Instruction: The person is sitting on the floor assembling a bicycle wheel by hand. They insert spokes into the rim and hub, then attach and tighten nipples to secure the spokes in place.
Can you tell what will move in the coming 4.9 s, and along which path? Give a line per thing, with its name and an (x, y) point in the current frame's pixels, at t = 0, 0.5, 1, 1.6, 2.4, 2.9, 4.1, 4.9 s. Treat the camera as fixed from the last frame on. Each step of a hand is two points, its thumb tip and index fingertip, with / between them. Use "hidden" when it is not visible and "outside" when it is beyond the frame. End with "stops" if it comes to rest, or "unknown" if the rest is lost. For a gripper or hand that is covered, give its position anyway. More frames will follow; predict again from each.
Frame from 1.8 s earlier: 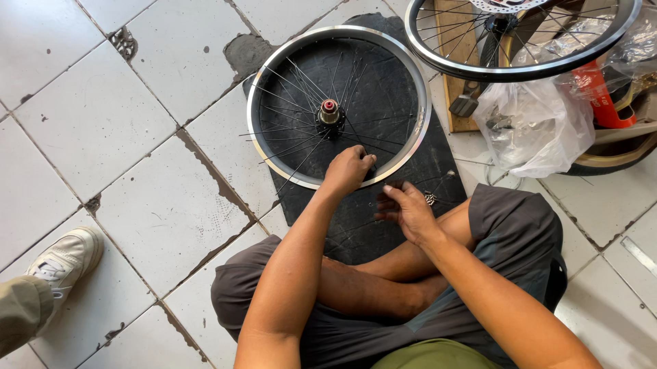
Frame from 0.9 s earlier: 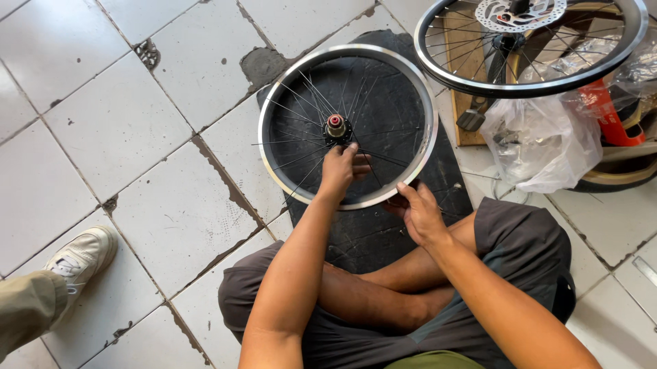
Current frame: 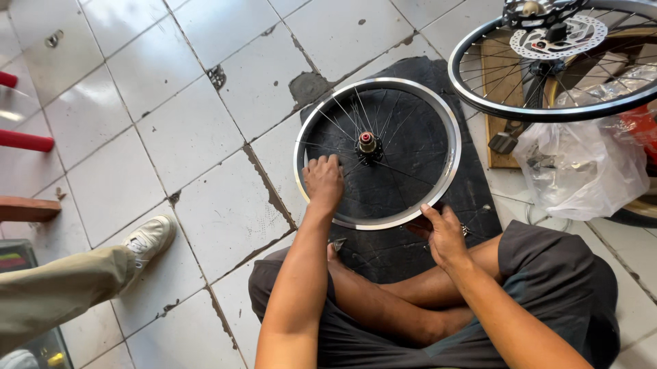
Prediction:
partly laced bicycle wheel with red-capped hub: (377, 154) (377, 156) (381, 159) (381, 159) (377, 162) (377, 166) (370, 166) (365, 164)
left hand: (341, 169)/(335, 165) (386, 191)/(379, 205) (354, 161)/(363, 162) (350, 154)/(347, 155) (371, 198)/(349, 204) (389, 204)/(386, 207) (416, 213)/(415, 218) (416, 207)/(417, 213)
right hand: (424, 203)/(427, 200) (433, 208)/(456, 186) (439, 213)/(463, 190) (439, 214)/(465, 188) (436, 208)/(457, 184) (438, 215)/(461, 189) (448, 181)/(451, 176) (510, 208)/(513, 201)

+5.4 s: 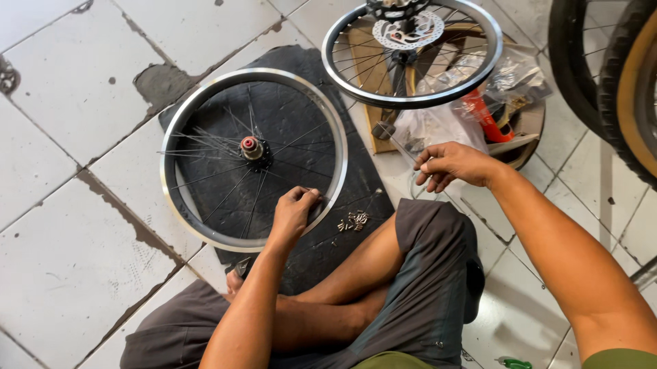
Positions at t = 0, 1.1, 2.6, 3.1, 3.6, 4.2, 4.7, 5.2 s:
loose thin metal spoke: (409, 156) (368, 185) (357, 192) (373, 199) (370, 196) (368, 201) (362, 197) (358, 200)
left hand: (317, 193)/(319, 199) (316, 188)/(319, 196) (324, 184)/(326, 183) (318, 186)/(321, 188) stops
right hand: (424, 170)/(417, 169) (365, 191)/(371, 186) (361, 193)/(365, 200) (364, 198)/(362, 196) (364, 197)/(363, 196) (363, 202)/(363, 204) (356, 200)/(360, 199) (352, 200)/(354, 199)

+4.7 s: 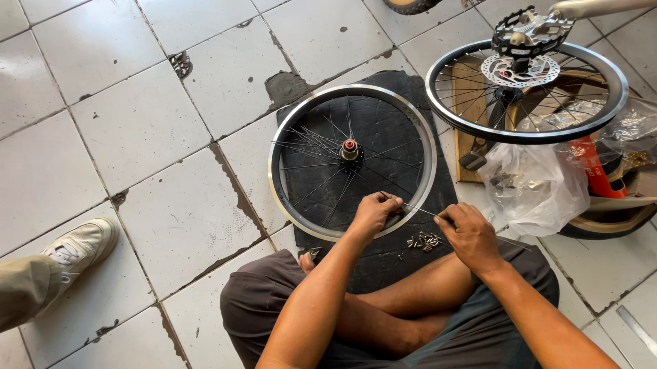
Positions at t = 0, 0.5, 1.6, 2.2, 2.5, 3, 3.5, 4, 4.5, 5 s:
loose thin metal spoke: (443, 218) (438, 221) (445, 204) (433, 199) (435, 198) (443, 194) (466, 188) (464, 218) (459, 217) (457, 217)
right hand: (437, 220)/(441, 220) (433, 218)/(434, 218) (441, 206)/(438, 203) (424, 197)/(433, 210) (427, 201)/(435, 210) (431, 194)/(440, 203) (465, 191)/(462, 190) (456, 214)/(458, 218) (450, 213)/(453, 217) (450, 211)/(454, 223)

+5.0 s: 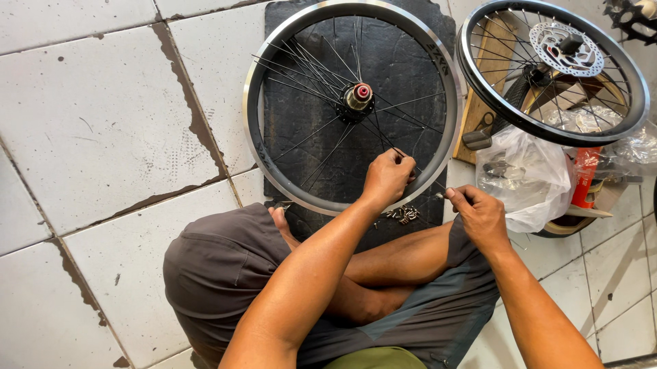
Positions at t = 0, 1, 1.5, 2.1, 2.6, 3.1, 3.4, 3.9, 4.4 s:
loose thin metal spoke: (456, 195) (453, 193) (451, 191) (449, 189) stops
right hand: (451, 187)/(450, 201) (448, 185)/(447, 194) (446, 187)/(444, 193) (443, 184)/(441, 187) (441, 185)/(437, 188) (439, 185)/(433, 192) (436, 185)/(436, 186) (433, 187)/(428, 196) (433, 187)/(435, 185)

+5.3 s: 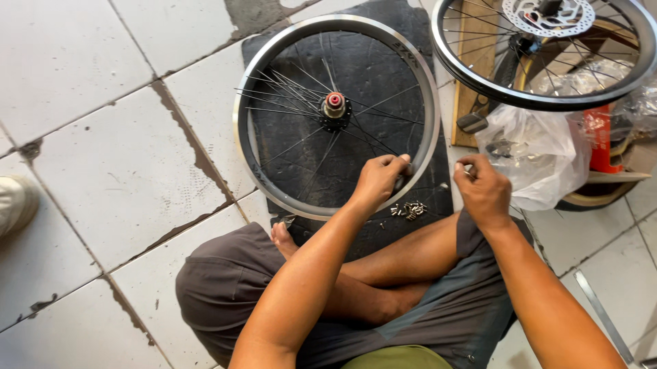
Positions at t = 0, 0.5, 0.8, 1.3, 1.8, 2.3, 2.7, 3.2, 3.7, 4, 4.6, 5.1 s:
loose thin metal spoke: (467, 170) (436, 169) (450, 169) (483, 184) (486, 181) (487, 183) (490, 189) (492, 188) (492, 188) (490, 186) (490, 199) (482, 200)
right hand: (460, 168)/(463, 164) (416, 162)/(418, 158) (428, 157)/(437, 167) (423, 168)/(428, 167) (422, 166)/(430, 168) (428, 169)/(433, 169) (427, 171)/(434, 171) (431, 169)/(435, 173) (431, 167)/(435, 167) (429, 167)/(432, 166) (424, 170)/(427, 168) (426, 169)/(426, 165)

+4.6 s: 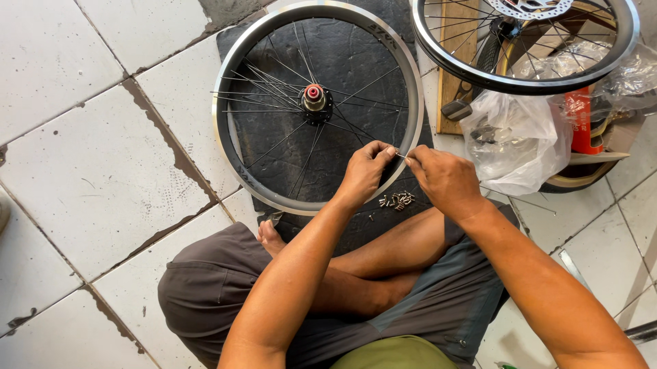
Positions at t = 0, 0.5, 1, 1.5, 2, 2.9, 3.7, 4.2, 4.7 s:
loose thin metal spoke: (476, 186) (469, 187) (434, 163) (422, 161) (419, 159) hidden (438, 178) (424, 160) (432, 153)
right hand: (410, 160)/(414, 158) (413, 159)/(412, 155) (411, 159)/(414, 156) (403, 159)/(407, 154) (404, 159)/(407, 150) (399, 207)/(391, 193) (413, 175)/(416, 166) (414, 152)/(409, 148) (423, 145)/(417, 145)

